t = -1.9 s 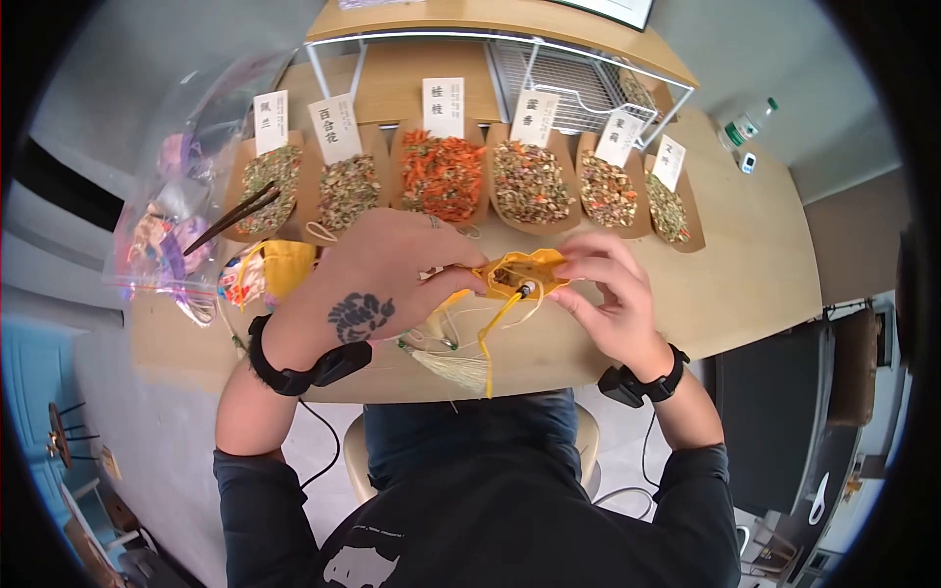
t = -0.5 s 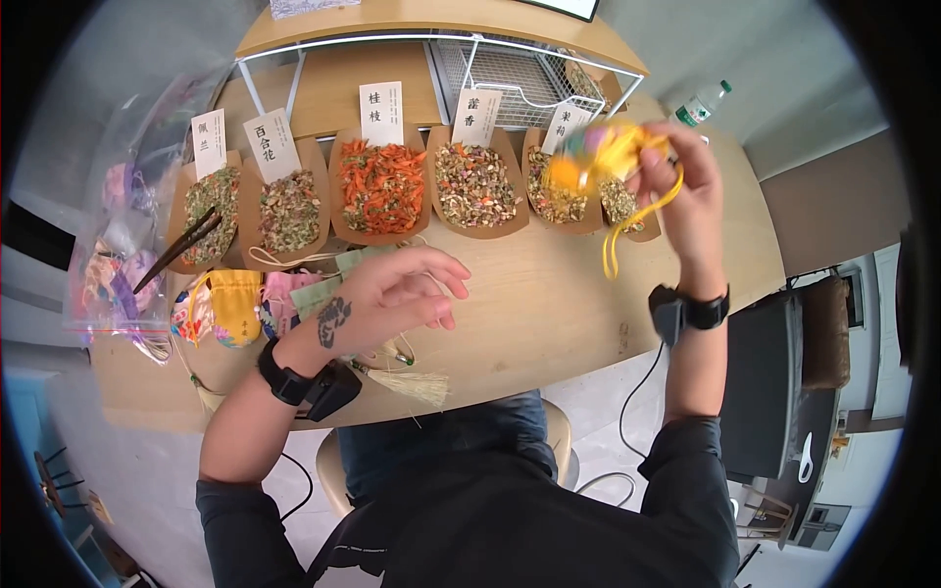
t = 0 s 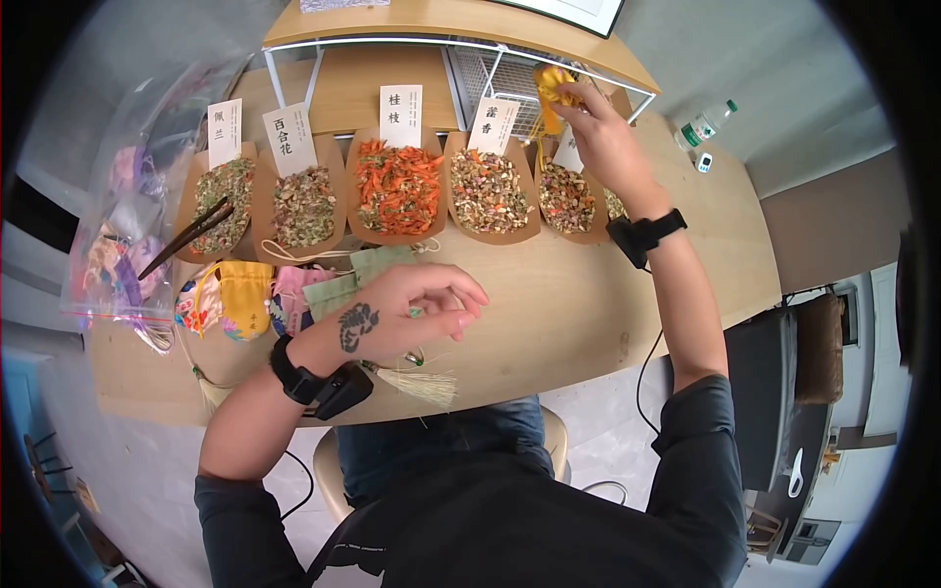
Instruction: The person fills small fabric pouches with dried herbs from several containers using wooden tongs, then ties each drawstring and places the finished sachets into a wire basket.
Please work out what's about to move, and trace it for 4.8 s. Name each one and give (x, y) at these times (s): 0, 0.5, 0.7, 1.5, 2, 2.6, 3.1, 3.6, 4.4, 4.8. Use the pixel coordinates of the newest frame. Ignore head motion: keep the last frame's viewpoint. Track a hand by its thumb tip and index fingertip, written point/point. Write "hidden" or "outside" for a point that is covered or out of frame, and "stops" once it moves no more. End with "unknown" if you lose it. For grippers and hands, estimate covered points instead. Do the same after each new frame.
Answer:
yellow drawstring pouch: (553, 91) (511, 83) (527, 86) (522, 100) (532, 115) stops
light green tasseled pouch: (382, 265) (382, 265) (382, 265) (382, 265) (382, 265) (384, 300) (387, 324) (434, 279) (446, 298) (459, 296)
left hand: (464, 322)/(479, 307) (468, 326)/(482, 317) (468, 329)/(482, 324) (470, 329)/(482, 328) (367, 200)/(387, 183) (343, 199)/(365, 188) (351, 210)/(371, 199) (418, 304)/(427, 290) (408, 343)/(417, 335) (417, 323)/(433, 313)
right hand: (577, 121)/(555, 105) (519, 73)/(520, 68) (525, 73)/(527, 68) (511, 80)/(505, 83) (526, 184)/(523, 183) (411, 317)/(408, 292) (415, 303)/(414, 289) (458, 302)/(458, 289) (468, 324)/(470, 316) (465, 330)/(470, 318)

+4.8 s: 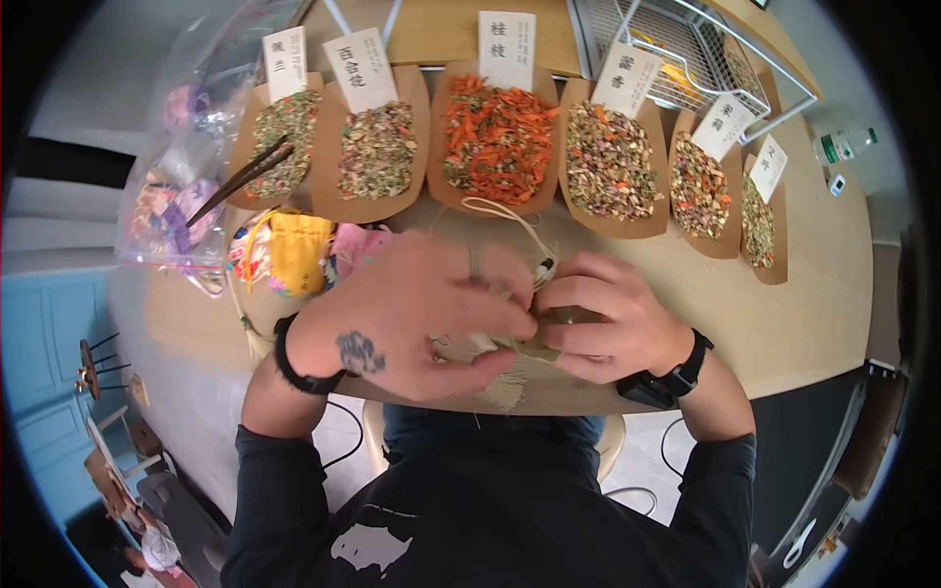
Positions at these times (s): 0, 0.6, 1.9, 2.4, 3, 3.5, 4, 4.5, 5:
light green tasseled pouch: (547, 326) (523, 310) (515, 314) (516, 312) (531, 298) (545, 284) (538, 292) (533, 293) (530, 292)
dark wooden tongs: (240, 178) (243, 170) (327, 151) (330, 139) (330, 151) (504, 269) (342, 122) (352, 124) (355, 140)
left hand: (488, 339)/(510, 332) (241, 176)/(246, 147) (327, 153)/(326, 137) (328, 142)/(333, 126) (321, 153)/(319, 142) (464, 277)/(479, 254) (336, 139)/(333, 117) (348, 125)/(339, 122) (344, 149)/(360, 127)
right hand: (548, 344)/(558, 335) (540, 329)/(560, 311) (535, 331)/(556, 312) (535, 334)/(554, 312) (538, 333)/(549, 314) (540, 331)/(551, 314) (541, 332)/(558, 311) (541, 325)/(556, 306) (541, 322)/(556, 304)

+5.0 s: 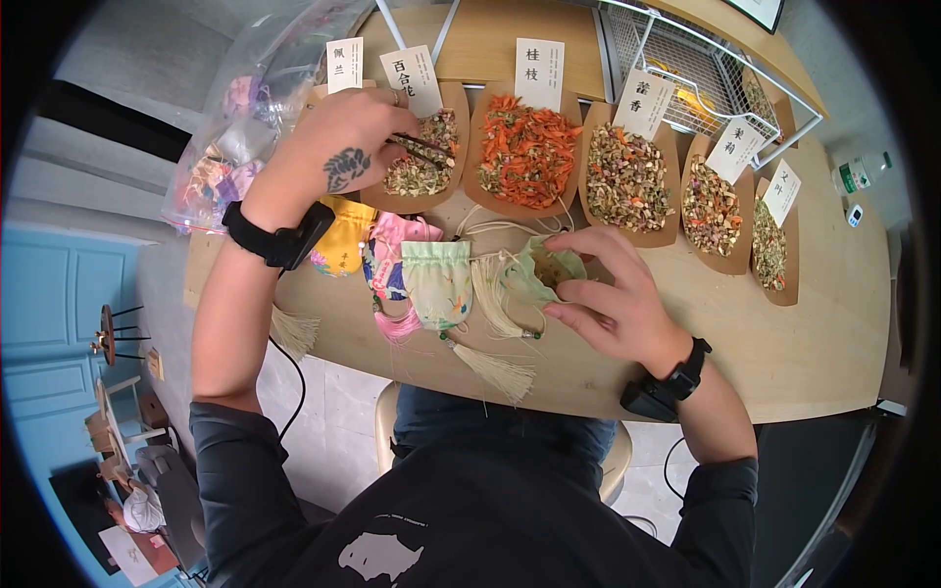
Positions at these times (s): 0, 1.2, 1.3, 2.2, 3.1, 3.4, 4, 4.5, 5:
dark wooden tongs: (403, 141) (413, 122) (386, 114) (412, 109) (503, 230) (360, 141) (380, 172) (386, 172) (379, 166)
left hand: (393, 147)/(408, 129) (405, 132)/(418, 113) (387, 118)/(393, 104) (402, 108)/(407, 101) (466, 222)/(496, 200) (350, 142)/(352, 132) (375, 178)/(379, 162) (386, 177)/(393, 164) (374, 170)/(381, 158)

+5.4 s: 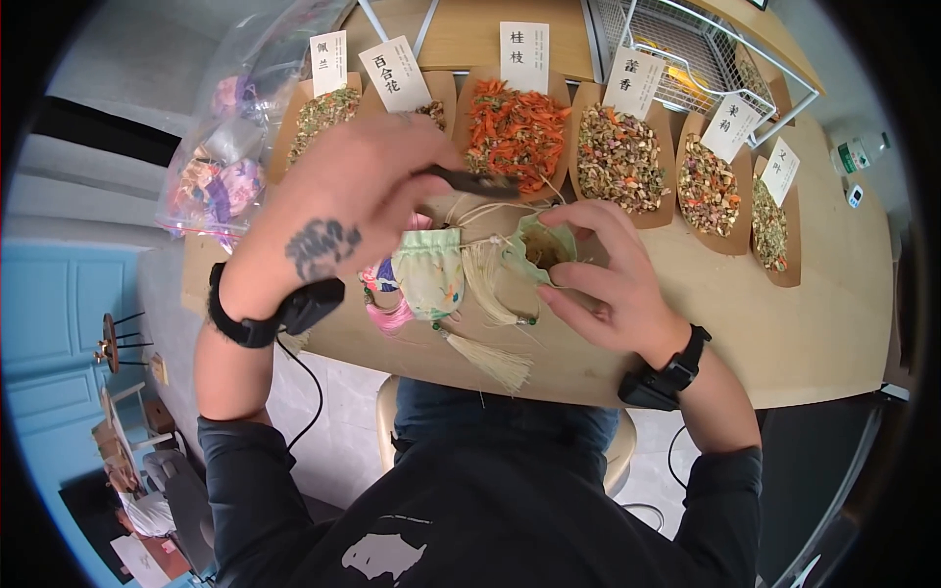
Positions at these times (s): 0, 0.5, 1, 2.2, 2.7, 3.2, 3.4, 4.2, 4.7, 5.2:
dark wooden tongs: (453, 179) (437, 155) (376, 132) (376, 143) (379, 139) (507, 232) (397, 128) (381, 158) (378, 154) (399, 146)
left hand: (430, 188)/(444, 165) (418, 167)/(432, 140) (369, 134)/(372, 126) (376, 145)/(384, 128) (375, 145)/(386, 128) (469, 233)/(500, 207) (387, 146)/(399, 119) (377, 162)/(382, 149) (377, 158)/(385, 143) (387, 158)/(398, 136)

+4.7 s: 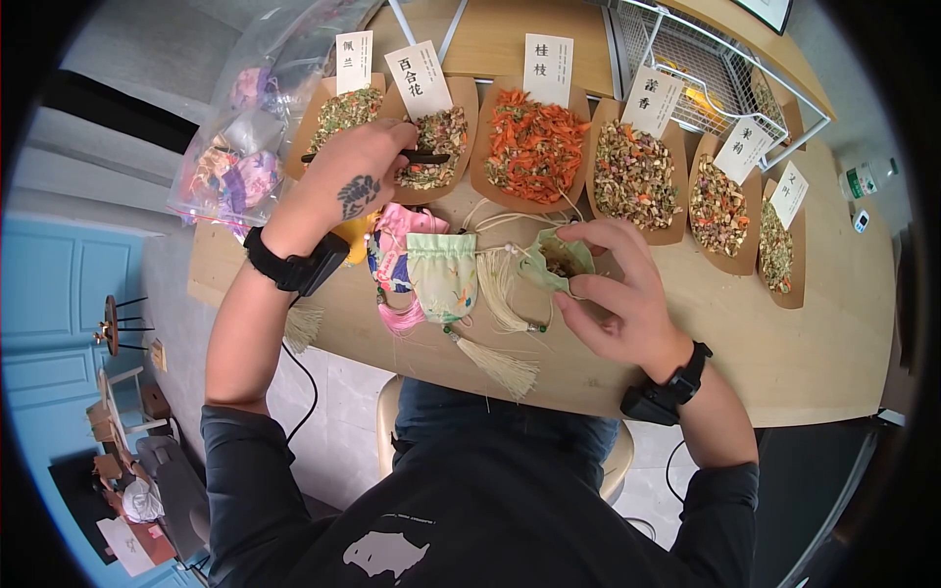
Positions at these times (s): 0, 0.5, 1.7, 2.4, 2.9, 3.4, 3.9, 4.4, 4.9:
dark wooden tongs: (400, 156) (424, 150) (410, 147) (399, 156) (392, 146) (529, 218) (499, 193) (379, 162) (407, 170)
left hand: (398, 160)/(407, 146) (411, 160)/(424, 140) (401, 148)/(405, 139) (397, 157)/(409, 147) (385, 150)/(394, 136) (491, 213)/(521, 195) (465, 195)/(487, 171) (365, 162)/(362, 156) (402, 176)/(407, 161)

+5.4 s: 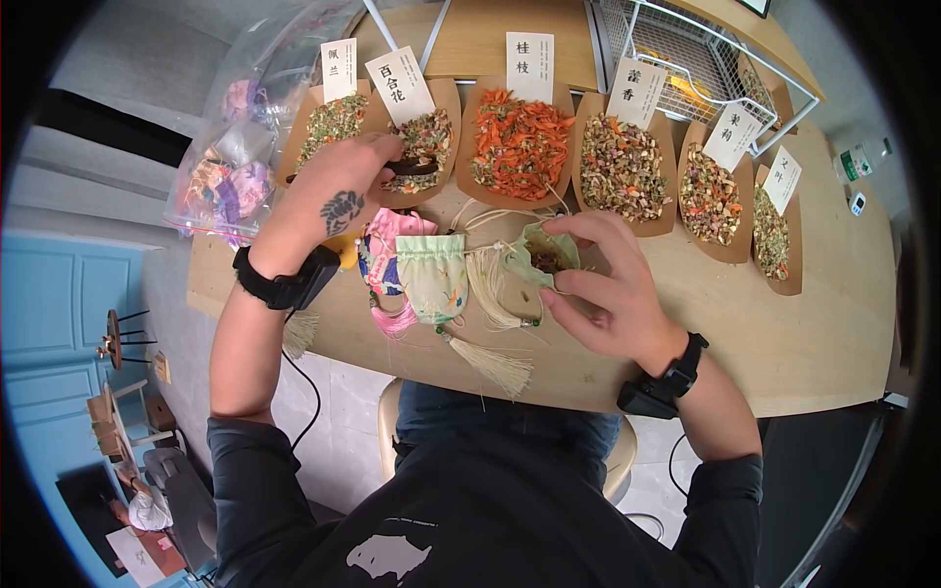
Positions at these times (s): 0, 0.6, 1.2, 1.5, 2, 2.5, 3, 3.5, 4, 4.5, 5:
dark wooden tongs: (391, 168) (488, 209) (362, 140) (368, 160) (391, 166) (385, 161) (438, 167) (475, 191) (395, 150) (377, 137) (362, 141)
left hand: (383, 173)/(393, 159) (456, 214)/(475, 192) (351, 148)/(351, 133) (361, 163)/(358, 157) (390, 174)/(395, 157) (382, 165)/(390, 151) (415, 175)/(435, 155) (443, 197)/(473, 168) (385, 145)/(392, 136) (367, 136)/(380, 126) (352, 144)/(358, 133)

